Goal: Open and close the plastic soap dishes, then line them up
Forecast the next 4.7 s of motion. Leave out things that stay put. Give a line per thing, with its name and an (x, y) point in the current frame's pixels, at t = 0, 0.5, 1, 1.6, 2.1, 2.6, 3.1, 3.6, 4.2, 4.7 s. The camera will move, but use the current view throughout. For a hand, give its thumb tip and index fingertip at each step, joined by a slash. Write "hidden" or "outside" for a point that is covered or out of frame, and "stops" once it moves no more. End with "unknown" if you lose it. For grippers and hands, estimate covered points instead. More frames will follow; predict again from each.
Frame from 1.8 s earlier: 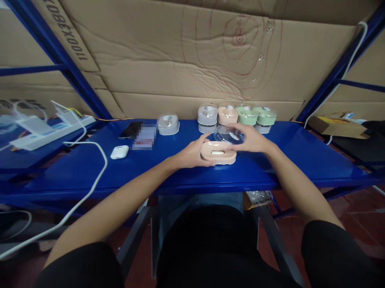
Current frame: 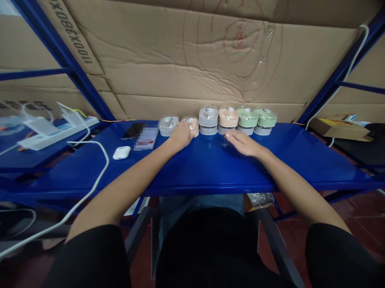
gray soap dish: (168, 126) (170, 126) (177, 143) (217, 154) (216, 155) (195, 139) (217, 155) (217, 157) (214, 156) (213, 158)
clear lid of gray dish: (168, 122) (170, 121) (177, 140) (219, 144) (235, 139) (235, 141) (235, 140) (229, 139) (214, 152) (213, 153)
left hand: (193, 135)/(187, 124) (185, 131)/(173, 120) (184, 149)/(173, 139) (216, 165)/(215, 134) (214, 160)/(216, 157) (196, 141)/(192, 147) (215, 166)/(213, 158) (214, 171)/(210, 138) (215, 169)/(210, 139) (210, 171)/(210, 140)
right hand: (224, 135)/(219, 141) (223, 137)/(219, 143) (222, 138)/(218, 142) (217, 159)/(211, 133) (229, 147)/(230, 138) (232, 152)/(231, 137) (231, 150)/(231, 136) (225, 152)/(221, 130) (214, 168)/(203, 143) (215, 171)/(204, 142)

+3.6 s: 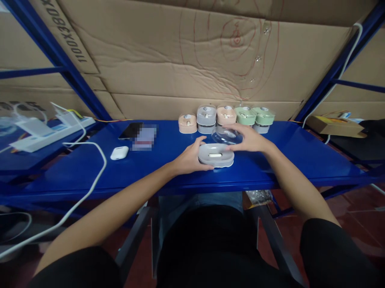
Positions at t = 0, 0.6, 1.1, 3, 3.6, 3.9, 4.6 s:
gray soap dish: (216, 155) (214, 154) (212, 157) (165, 116) stops
green soap dish: (264, 116) (264, 116) (264, 116) (240, 115) (250, 107) (223, 128) (219, 148)
clear lid of gray dish: (227, 137) (213, 150) (212, 152) (165, 111) stops
clear lid of green dish: (264, 112) (264, 112) (264, 112) (240, 111) (251, 103) (223, 123) (222, 135)
left hand: (214, 169)/(208, 137) (214, 167)/(209, 138) (209, 170)/(208, 139) (163, 99)/(156, 106) (191, 111)/(186, 105) (215, 145)/(209, 117) (219, 160)/(218, 129)
right hand: (224, 150)/(219, 129) (213, 166)/(202, 141) (214, 169)/(203, 141) (231, 123)/(243, 104) (245, 113)/(253, 101) (230, 137)/(223, 120) (220, 149)/(215, 129)

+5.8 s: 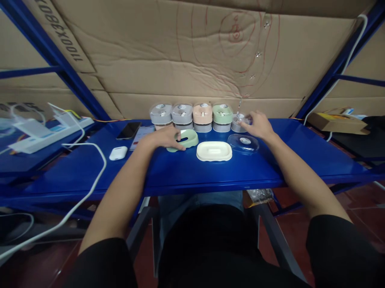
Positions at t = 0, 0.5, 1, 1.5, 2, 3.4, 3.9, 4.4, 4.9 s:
green soap dish: (184, 140) (189, 136) (218, 148) (222, 150) (221, 149) hidden (256, 121) stops
gray soap dish: (240, 123) (241, 122) (241, 122) (241, 122) (241, 122) (240, 122) (245, 139) (221, 149) (217, 140)
clear lid of green dish: (243, 143) (243, 143) (243, 142) (220, 142) (219, 145) hidden (256, 118) stops
clear lid of gray dish: (240, 119) (241, 118) (241, 118) (241, 118) (241, 118) (240, 118) (244, 133) (225, 132) (241, 134)
left hand: (185, 150)/(179, 142) (191, 146)/(187, 136) (217, 161)/(215, 148) (220, 163)/(213, 125) (220, 162)/(215, 127) (218, 157)/(216, 133) (218, 158)/(215, 132) (216, 161)/(217, 128) (213, 145)/(212, 142)
right hand: (235, 125)/(242, 120) (234, 125)/(247, 119) (238, 151)/(234, 139) (217, 154)/(211, 134) (217, 158)/(209, 137) (235, 127)/(241, 113) (230, 139)/(240, 126) (225, 144)/(221, 129) (238, 144)/(241, 133)

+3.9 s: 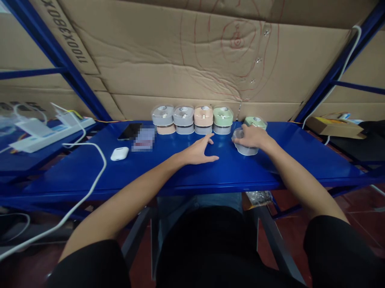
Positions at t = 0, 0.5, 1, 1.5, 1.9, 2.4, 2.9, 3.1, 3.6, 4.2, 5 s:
gray soap dish: (245, 142) (221, 151) (218, 142) (201, 136) (223, 150) (222, 150) (222, 150) (221, 150) (220, 150) (220, 149) (227, 144)
clear lid of gray dish: (244, 136) (226, 135) (241, 136) (240, 137) (240, 137) (231, 135) (221, 146) (221, 146) (220, 146) (220, 146) (227, 141)
left hand: (218, 159)/(215, 134) (217, 163)/(218, 130) (214, 147)/(213, 144) (203, 144)/(197, 142) (218, 164)/(218, 153) (218, 164)/(218, 138) (220, 164)/(216, 129) (220, 164)/(216, 129) (220, 163)/(215, 131) (218, 163)/(214, 130) (214, 156)/(211, 131)
right hand: (230, 141)/(240, 129) (225, 146)/(221, 131) (238, 146)/(241, 135) (238, 147)/(239, 136) (238, 147)/(239, 136) (232, 149)/(225, 129) (224, 160)/(212, 137) (224, 160)/(212, 136) (222, 162)/(212, 137) (222, 164)/(214, 136) (224, 154)/(229, 134)

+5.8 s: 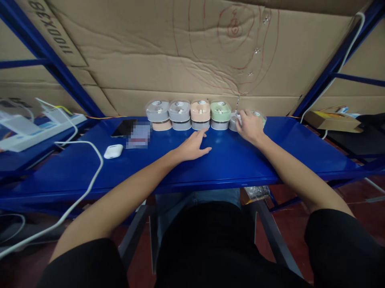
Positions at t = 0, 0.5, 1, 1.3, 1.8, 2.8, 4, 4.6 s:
green soap dish: (221, 111) (220, 115) (212, 146) (217, 147) (218, 147) (219, 146) (221, 151) (221, 146)
clear lid of green dish: (221, 106) (220, 110) (212, 140) (217, 144) (240, 131) (243, 134) (222, 143) (221, 142)
left hand: (210, 149)/(209, 130) (211, 149)/(209, 130) (209, 152)/(211, 130) (218, 160)/(216, 129) (217, 152)/(217, 150) (217, 157)/(213, 149) (219, 164)/(214, 127) (217, 158)/(213, 124)
right hand: (235, 121)/(236, 114) (218, 125)/(216, 111) (222, 156)/(214, 136) (215, 159)/(210, 135) (237, 140)/(237, 134) (237, 146)/(236, 132) (220, 156)/(214, 134) (224, 158)/(216, 131)

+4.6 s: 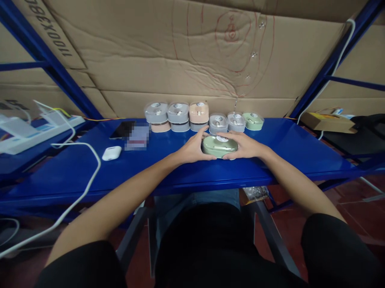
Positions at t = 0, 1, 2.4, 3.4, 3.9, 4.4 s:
green soap dish: (220, 147) (254, 113) stops
gray soap dish: (218, 124) (218, 124) (217, 148) (219, 148) (218, 149) (210, 145)
clear lid of green dish: (220, 143) (254, 109) stops
clear lid of gray dish: (218, 120) (218, 120) (238, 127) (237, 122) (216, 144) (210, 141)
left hand: (215, 159)/(211, 126) (213, 151)/(213, 139) (214, 156)/(217, 150) (215, 160)/(216, 142) (215, 162)/(210, 128) (206, 156)/(208, 130)
right hand: (223, 159)/(214, 133) (234, 116)/(245, 101) (233, 139)/(232, 124) (229, 133)/(232, 115) (216, 161)/(203, 138) (215, 158)/(206, 133)

